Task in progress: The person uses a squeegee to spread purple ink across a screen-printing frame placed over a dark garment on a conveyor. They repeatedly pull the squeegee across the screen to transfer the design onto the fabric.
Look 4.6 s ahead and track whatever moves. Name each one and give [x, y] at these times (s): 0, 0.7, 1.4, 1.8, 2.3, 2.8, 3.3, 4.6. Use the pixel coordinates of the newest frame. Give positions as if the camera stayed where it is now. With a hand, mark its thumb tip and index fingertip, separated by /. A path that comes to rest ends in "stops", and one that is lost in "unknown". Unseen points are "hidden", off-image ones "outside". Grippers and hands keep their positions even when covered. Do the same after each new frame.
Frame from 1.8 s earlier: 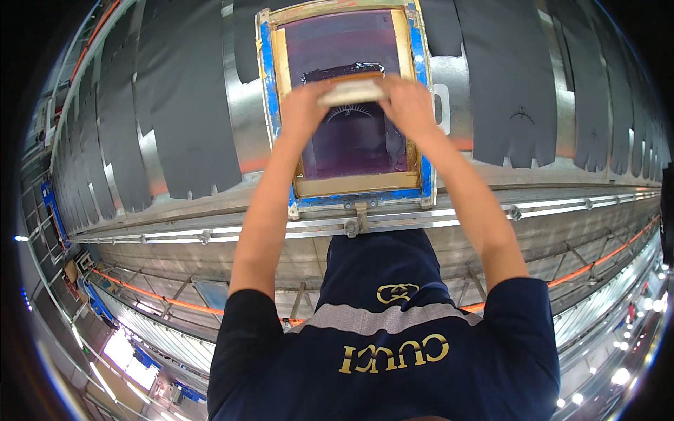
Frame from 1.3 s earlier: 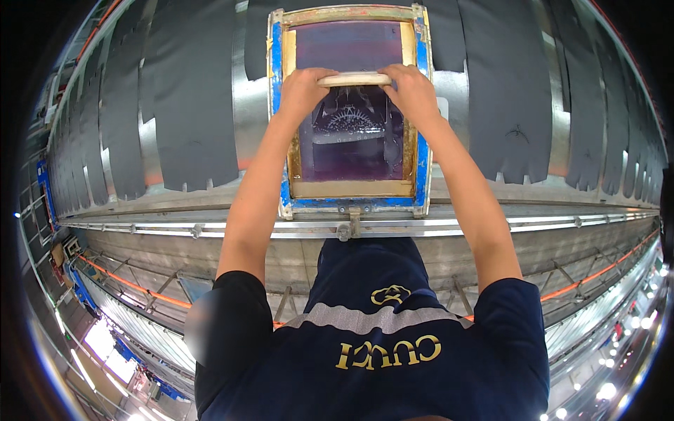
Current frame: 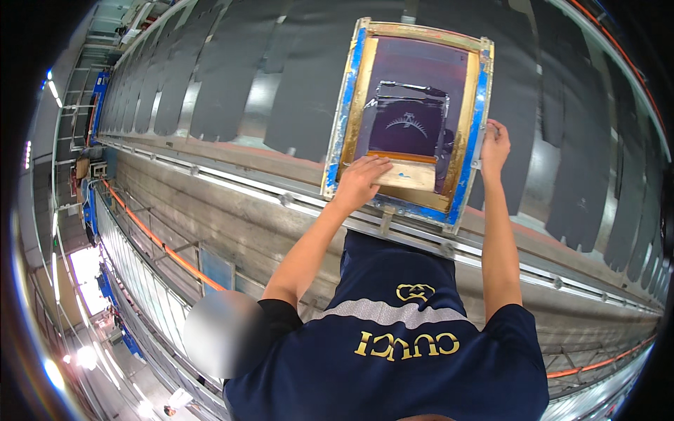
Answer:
wooden squeegee with orange blade: [400, 173] [310, 174] [322, 136] [339, 84] [318, 148] [289, 147] [219, 136] [228, 91]
screen-printing frame with blue edges: [411, 120] [333, 110] [332, 106] [332, 106] [332, 106] [306, 102] [228, 100] [228, 102]
left hand: [371, 183]/[387, 163] [290, 176]/[303, 164] [302, 138]/[314, 126] [313, 91]/[323, 81] [295, 155]/[304, 141] [267, 161]/[274, 143] [201, 146]/[208, 133] [219, 97]/[225, 89]
right hand: [488, 124]/[487, 122] [406, 110]/[409, 109] [350, 153]/[346, 134] [359, 97]/[360, 84] [381, 130]/[394, 119] [378, 90]/[383, 90] [265, 93]/[269, 91] [237, 99]/[235, 88]

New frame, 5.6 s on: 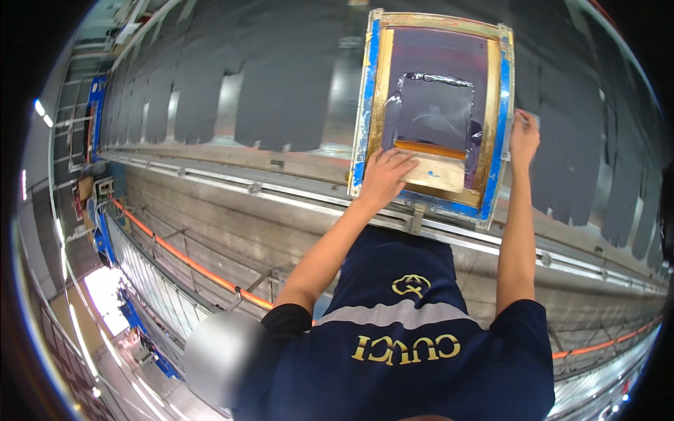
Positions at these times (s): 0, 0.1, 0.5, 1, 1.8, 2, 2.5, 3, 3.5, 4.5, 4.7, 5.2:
wooden squeegee with orange blade: [430, 168] [390, 160] [283, 145] [277, 172] [280, 131] [290, 84] [285, 136] [272, 141] [203, 140] [204, 113] [200, 128] [205, 125]
screen-printing frame with blue edges: [434, 113] [392, 100] [288, 98] [286, 101] [284, 96] [284, 96] [284, 96] [277, 98] [203, 105] stops
left hand: [398, 181]/[413, 162] [358, 173]/[369, 152] [265, 158]/[270, 141] [259, 183]/[265, 165] [263, 140]/[270, 128] [272, 94]/[280, 82] [267, 144]/[274, 131] [256, 156]/[259, 139] [196, 153]/[196, 138] [197, 122]/[199, 112] [194, 133]/[197, 123] [198, 130]/[202, 122]
right hand: [516, 113]/[515, 111] [480, 101]/[480, 101] [363, 89]/[367, 89] [358, 92]/[361, 90] [300, 147]/[295, 131] [311, 95]/[304, 81] [313, 139]/[317, 121] [349, 75]/[355, 75] [240, 88]/[246, 86] [213, 119]/[211, 109] [209, 135]/[206, 124] [213, 132]/[211, 122]

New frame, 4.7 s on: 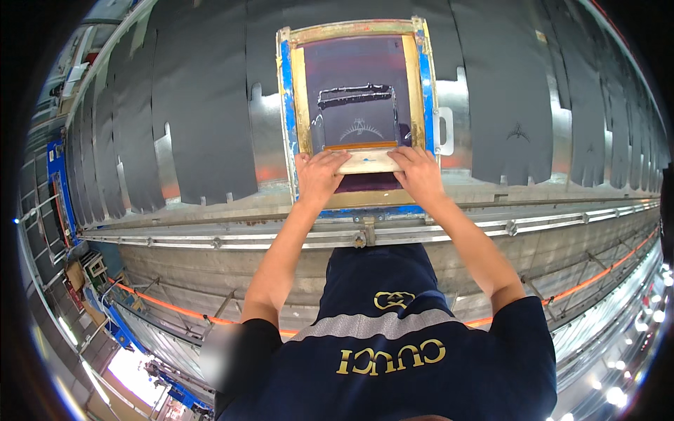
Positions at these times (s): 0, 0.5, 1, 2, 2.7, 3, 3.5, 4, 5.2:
wooden squeegee with orange blade: [364, 159] [364, 152] [368, 171] [233, 220] [221, 166] [214, 144] [230, 186] [238, 184] [238, 151]
screen-printing frame with blue edges: [359, 117] [359, 117] [358, 119] [219, 147] [217, 145] [217, 145] [217, 145] [229, 143] [238, 142]
left hand: [338, 167]/[348, 150] [337, 162]/[346, 148] [347, 188]/[353, 168] [223, 229]/[221, 215] [211, 176]/[212, 164] [204, 155]/[206, 143] [219, 195]/[221, 183] [227, 199]/[228, 184] [226, 162]/[229, 152]
right hand: [399, 169]/[392, 151] [397, 163]/[392, 148] [444, 98]/[445, 92] [282, 116]/[286, 112] [246, 173]/[237, 158] [236, 148]/[227, 135] [253, 189]/[253, 168] [292, 106]/[298, 100] [260, 142]/[260, 128]

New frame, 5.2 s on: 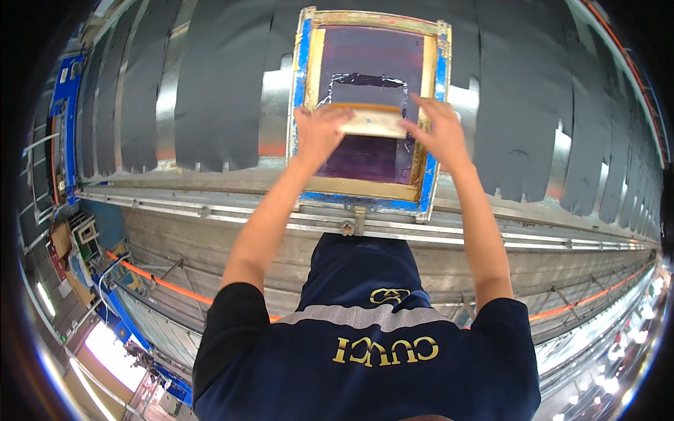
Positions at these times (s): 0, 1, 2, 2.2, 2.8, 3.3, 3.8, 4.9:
wooden squeegee with orange blade: [368, 120] [369, 139] [255, 162] [222, 163] [218, 129] [219, 149] [226, 135] [158, 166]
screen-printing frame with blue edges: [369, 108] [369, 108] [255, 104] [223, 110] [215, 113] [215, 113] [215, 113] [151, 126]
left hand: [341, 131]/[352, 118] [342, 143]/[354, 133] [237, 177]/[239, 159] [215, 177]/[215, 160] [203, 143]/[208, 132] [206, 153]/[211, 142] [213, 141]/[219, 129] [154, 181]/[151, 168]
right hand: [416, 117]/[421, 99] [400, 155]/[397, 137] [339, 88]/[340, 87] [296, 93]/[299, 91] [257, 104]/[264, 90] [244, 157]/[236, 141] [247, 144]/[241, 129] [186, 106]/[193, 104]

